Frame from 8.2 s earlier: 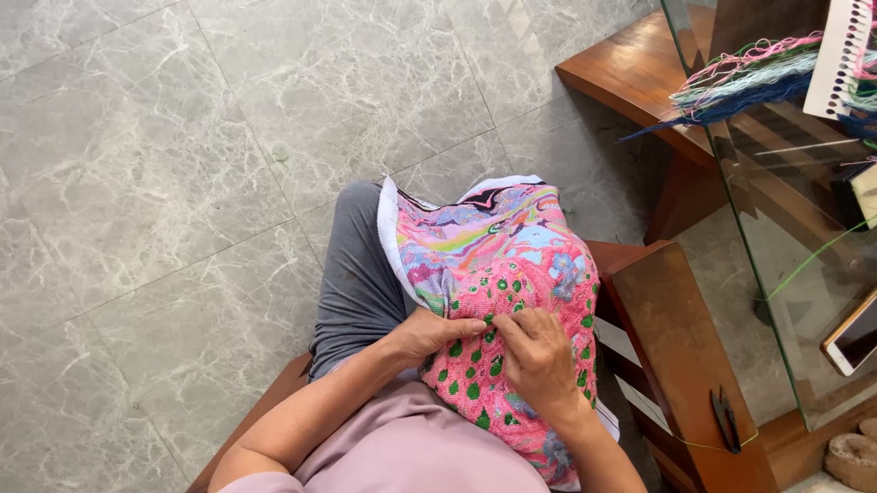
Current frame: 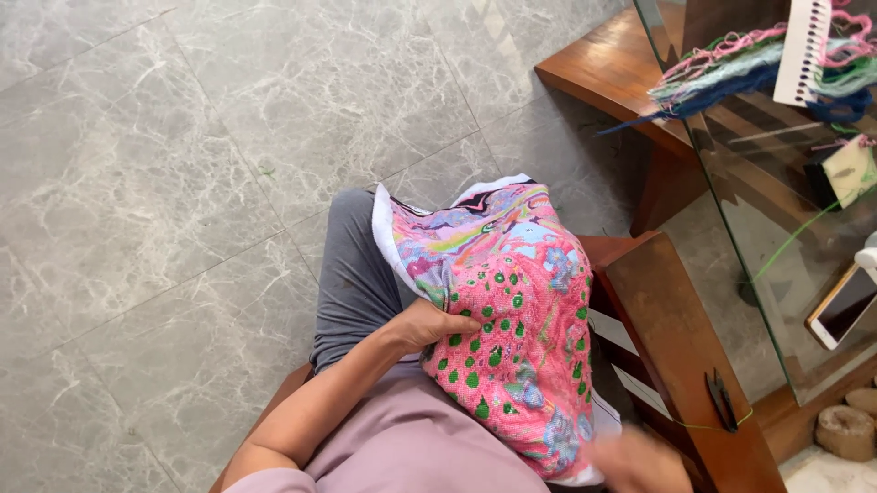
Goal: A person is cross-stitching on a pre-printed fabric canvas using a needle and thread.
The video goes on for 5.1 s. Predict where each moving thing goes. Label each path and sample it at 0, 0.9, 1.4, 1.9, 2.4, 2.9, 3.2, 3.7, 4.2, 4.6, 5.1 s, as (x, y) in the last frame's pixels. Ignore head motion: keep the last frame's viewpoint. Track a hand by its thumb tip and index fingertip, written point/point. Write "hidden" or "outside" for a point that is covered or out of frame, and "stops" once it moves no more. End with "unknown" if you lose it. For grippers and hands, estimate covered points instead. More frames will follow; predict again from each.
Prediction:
needle with green thread: hidden (580, 255) (549, 282) (494, 310) (493, 309) (494, 307) (493, 309) (499, 311) (496, 315) (485, 317) (478, 388)
left hand: (480, 325)/(480, 288) (483, 325)/(482, 297) (487, 315)/(483, 294) (483, 314)/(488, 294) (483, 313)/(485, 292) (486, 310)/(484, 290) (486, 313)/(485, 295) (485, 317)/(485, 299) (486, 330)/(488, 304) (487, 336)/(494, 312) (480, 337)/(475, 328)
right hand: (587, 432)/(570, 420) (599, 255)/(595, 254) (559, 284)/(555, 282) (505, 314)/(498, 304) (508, 313)/(497, 305) (504, 309)/(496, 308) (502, 310)/(497, 312) (504, 310)/(502, 312) (503, 314)/(500, 314) (500, 320)/(490, 317) (488, 408)/(486, 413)

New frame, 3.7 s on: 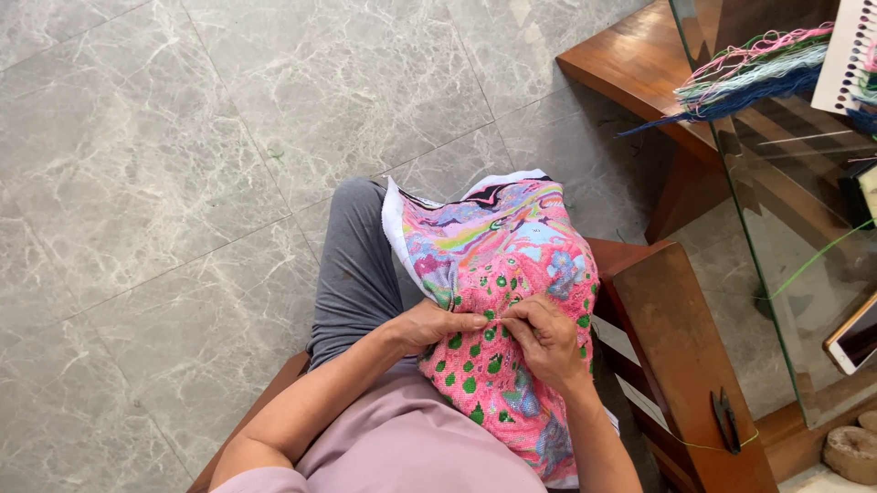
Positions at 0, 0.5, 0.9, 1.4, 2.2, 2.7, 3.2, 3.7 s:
colorful printed cross-stitch canvas: (507, 303) (504, 307) (501, 314) (503, 313) (508, 312) (507, 313) (519, 302) (523, 313)
needle with green thread: (497, 319) (495, 323) (482, 326) (470, 399) (499, 330) (497, 330) (504, 413) hidden
left hand: (484, 323)/(486, 303) (484, 336)/(488, 309) (484, 343)/(493, 318) (478, 343)/(473, 333) (488, 333)/(495, 315) (489, 333)/(490, 311) (514, 311)/(512, 297) (534, 320)/(530, 298)
right hand: (503, 319)/(501, 321) (501, 322)/(498, 322) (498, 329)/(487, 325) (479, 421)/(477, 425) (506, 338)/(506, 327) (505, 336)/(504, 329) (495, 430)/(502, 414) (476, 405)/(489, 388)

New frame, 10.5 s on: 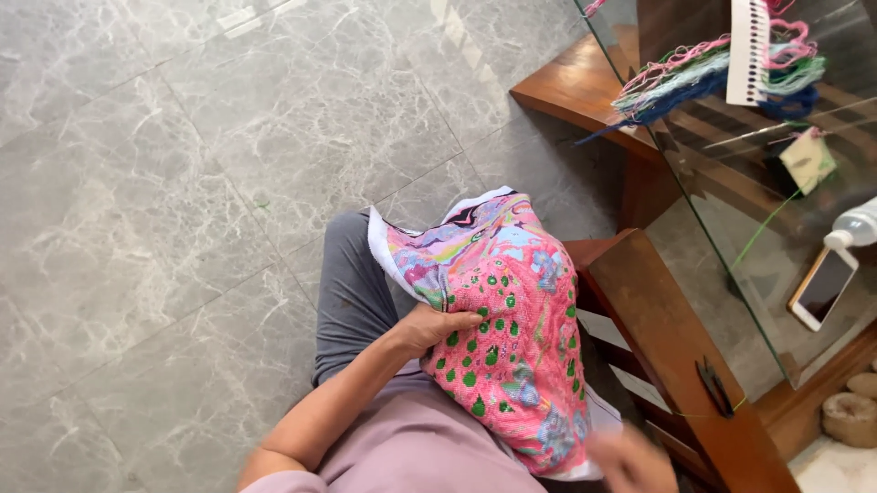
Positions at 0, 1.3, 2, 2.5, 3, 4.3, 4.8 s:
needle with green thread: hidden (487, 316) (487, 313) (489, 314) (493, 312) (483, 328) (505, 382)
left hand: (480, 320)/(479, 299) (479, 321)/(477, 308) (478, 318)/(478, 303) (476, 322)/(471, 308) (487, 316)/(483, 301) (484, 341)/(486, 314) (486, 341)/(484, 333)

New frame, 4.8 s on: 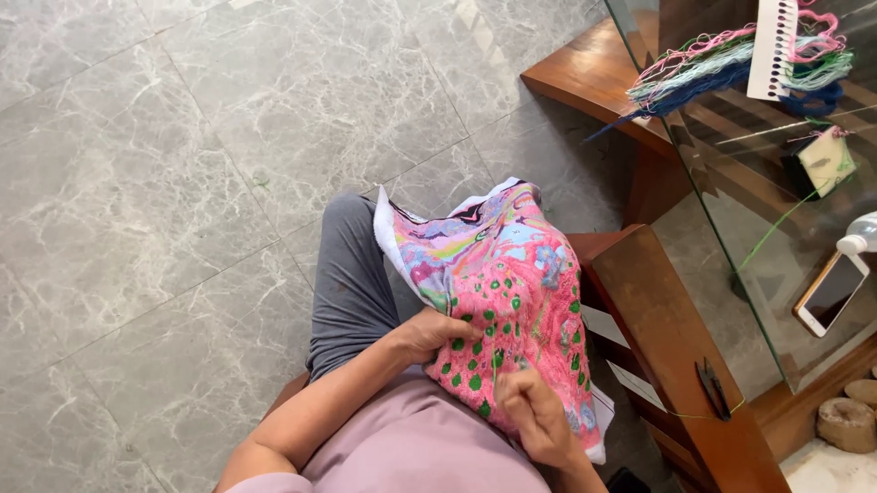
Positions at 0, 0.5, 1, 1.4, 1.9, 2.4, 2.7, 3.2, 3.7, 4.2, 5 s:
needle with green thread: (499, 378) (495, 317) (494, 320) (491, 318) (490, 317) (497, 321) (496, 314) (495, 294) (529, 289) (494, 312) (496, 313)
left hand: (482, 335)/(481, 326) (486, 320)/(489, 303) (487, 323)/(489, 304) (484, 317)/(485, 308) (484, 319)/(483, 320) (489, 322)/(494, 309) (493, 328)/(495, 314) (491, 333)/(488, 307) (486, 321)/(485, 300) stops
right hand: (506, 393)/(505, 403) (501, 325)/(500, 311) (501, 323)/(498, 316) (498, 324)/(495, 317) (494, 324)/(495, 319) (503, 323)/(502, 325) (496, 317)/(498, 319) (499, 288)/(500, 296) (538, 289)/(529, 287) (508, 322)/(501, 307) (509, 319)/(500, 311)

